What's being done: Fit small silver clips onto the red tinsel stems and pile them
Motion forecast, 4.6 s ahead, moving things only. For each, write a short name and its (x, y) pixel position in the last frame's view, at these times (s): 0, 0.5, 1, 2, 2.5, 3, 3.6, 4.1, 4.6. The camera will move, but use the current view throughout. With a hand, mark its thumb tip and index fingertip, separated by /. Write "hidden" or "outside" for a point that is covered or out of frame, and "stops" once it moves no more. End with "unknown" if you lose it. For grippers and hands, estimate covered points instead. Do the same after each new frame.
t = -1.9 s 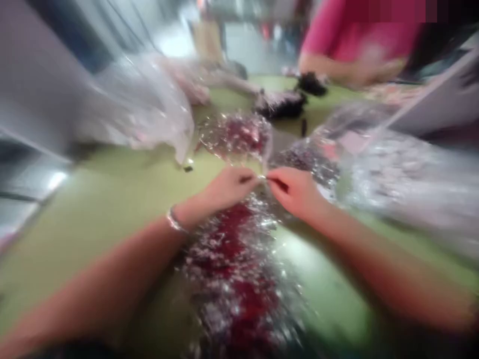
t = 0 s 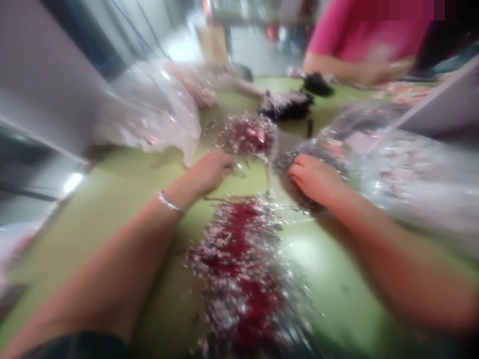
red tinsel stem: (235, 167) (230, 168) (243, 184) (259, 180) (259, 195) (242, 196) hidden hidden hidden
red tinsel stem: hidden hidden hidden (208, 170) (208, 170) (207, 167) (216, 165) (238, 170) (259, 180)
left hand: (231, 169)/(233, 172) (234, 161)/(233, 153) (239, 179)/(245, 172) (266, 181)/(262, 192) (263, 193)/(265, 198) (213, 152)/(207, 162) (211, 166)/(210, 169) (250, 164)/(251, 168) (273, 182)/(267, 193)
right hand: (292, 174)/(292, 180) (297, 174)/(295, 178) (295, 169)/(291, 170) (279, 180)/(274, 182) (281, 195)/(284, 203) (275, 188)/(282, 202) (298, 195)/(297, 198) (289, 177)/(283, 171) (280, 171)/(282, 175)

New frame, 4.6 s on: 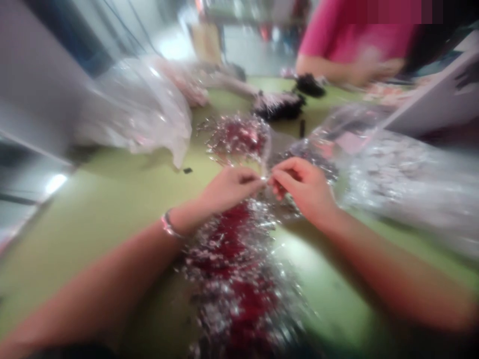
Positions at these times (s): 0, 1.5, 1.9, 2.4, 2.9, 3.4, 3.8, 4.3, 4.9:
red tinsel stem: (252, 181) (240, 189) hidden hidden hidden hidden hidden hidden hidden
red tinsel stem: hidden hidden hidden hidden hidden (227, 175) (235, 165) (250, 178) (251, 186)
left hand: (267, 183)/(261, 194) (240, 162)/(243, 173) (235, 175)/(235, 176) (228, 178)/(234, 185) (234, 173)/(225, 170) (225, 174)/(221, 176) (231, 170)/(242, 158) (260, 177)/(261, 188) (253, 182)/(258, 184)
right hand: (273, 171)/(276, 175) (264, 188)/(266, 195) (286, 165)/(291, 177) (283, 181)/(286, 183) (285, 180)/(287, 181) (289, 177)/(284, 180) (281, 176)/(279, 181) (271, 176)/(267, 178) (266, 186)/(268, 197)

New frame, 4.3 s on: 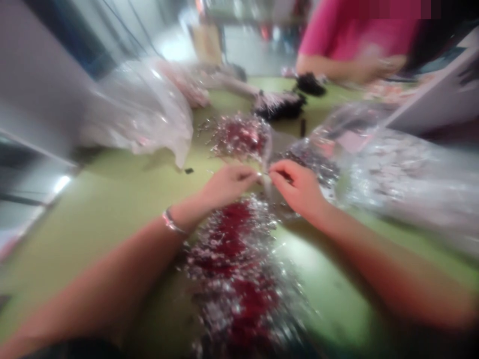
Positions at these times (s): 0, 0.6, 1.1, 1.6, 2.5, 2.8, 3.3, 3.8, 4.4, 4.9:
red tinsel stem: hidden hidden (235, 172) (239, 168) (253, 192) (242, 197) hidden hidden hidden hidden
red tinsel stem: hidden hidden hidden hidden hidden hidden (220, 159) (225, 164) (236, 177) (243, 182)
left hand: (261, 176)/(261, 187) (254, 182)/(258, 183) (237, 178)/(232, 182) (249, 167)/(250, 173) (258, 192)/(257, 197) (229, 160)/(232, 163) (222, 157)/(221, 161) (225, 164)/(224, 168) (232, 155)/(232, 161) (249, 168)/(248, 175)
right hand: (272, 175)/(268, 178) (266, 185)/(269, 196) (291, 170)/(290, 175) (287, 168)/(283, 170) (267, 191)/(273, 202) (269, 186)/(276, 200) (299, 163)/(301, 174) (300, 162)/(300, 171) (292, 172)/(289, 172) (281, 174)/(278, 176)

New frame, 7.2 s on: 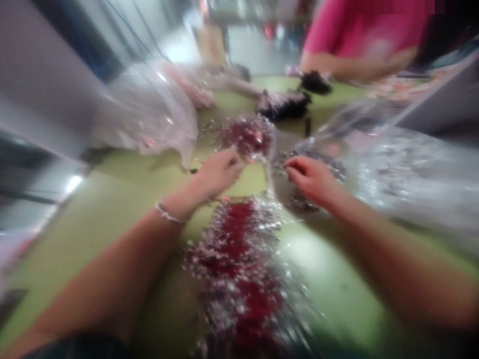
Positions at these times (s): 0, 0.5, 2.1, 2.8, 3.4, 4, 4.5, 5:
red tinsel stem: (238, 165) (254, 176) hidden hidden hidden hidden hidden hidden
red tinsel stem: hidden (206, 165) (228, 164) (235, 172) (242, 161) (257, 176) (257, 190) (245, 194)
left hand: (241, 166)/(239, 170) (266, 177)/(265, 184) (235, 165)/(233, 169) (232, 167)/(233, 164) (244, 162)/(242, 168) (265, 177)/(262, 192) (257, 191)/(253, 196) (243, 169)/(245, 165)
right hand: (287, 171)/(282, 173) (273, 177)/(268, 179) (299, 167)/(295, 169) (302, 163)/(298, 165) (287, 179)/(285, 184) (274, 177)/(270, 180) (269, 189)/(276, 199) (286, 166)/(286, 178)

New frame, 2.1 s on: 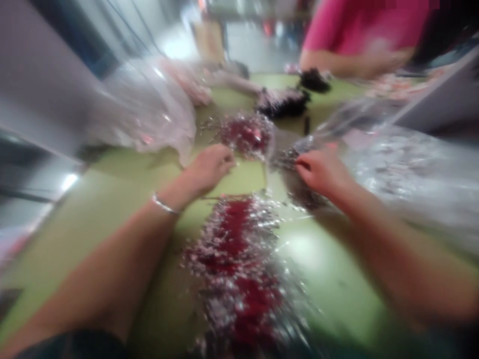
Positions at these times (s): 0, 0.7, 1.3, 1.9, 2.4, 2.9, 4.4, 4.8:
red tinsel stem: (227, 163) (233, 170) (240, 160) (255, 175) (255, 188) (244, 193) (244, 193) hidden
red tinsel stem: hidden hidden hidden hidden hidden hidden (221, 144) (251, 174)
left hand: (233, 164)/(231, 167) (231, 166)/(231, 162) (242, 160)/(240, 166) (263, 175)/(260, 190) (256, 189)/(251, 194) (241, 167)/(244, 164) (227, 134)/(231, 145) (258, 172)/(258, 182)
right hand: (297, 165)/(294, 167) (300, 162)/(297, 163) (285, 178)/(283, 183) (272, 176)/(269, 179) (268, 188)/(274, 197) (285, 164)/(284, 176) (295, 168)/(297, 173) (275, 174)/(272, 174)

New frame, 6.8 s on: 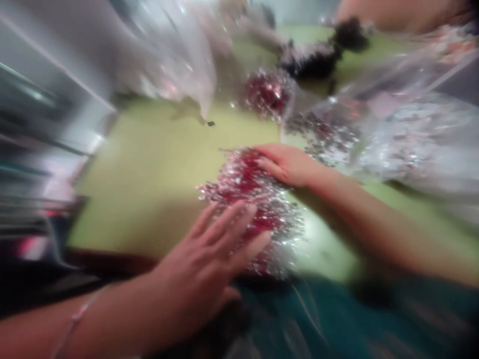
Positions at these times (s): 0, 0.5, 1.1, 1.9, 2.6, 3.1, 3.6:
large pile of red stems with silver clips: (253, 209) (251, 207) (214, 202) (126, 155) (141, 155) (141, 128) (141, 128)
left hand: (247, 291)/(272, 237) (268, 276)/(298, 255) (236, 268)/(259, 244) (130, 187)/(151, 177) (177, 163)/(189, 137) unknown
right hand: (258, 163)/(248, 152) (260, 162)/(251, 150) (225, 157)/(219, 156) (137, 116)/(151, 119) (298, 158)/(288, 158) (293, 162)/(285, 160) (289, 161)/(280, 161)

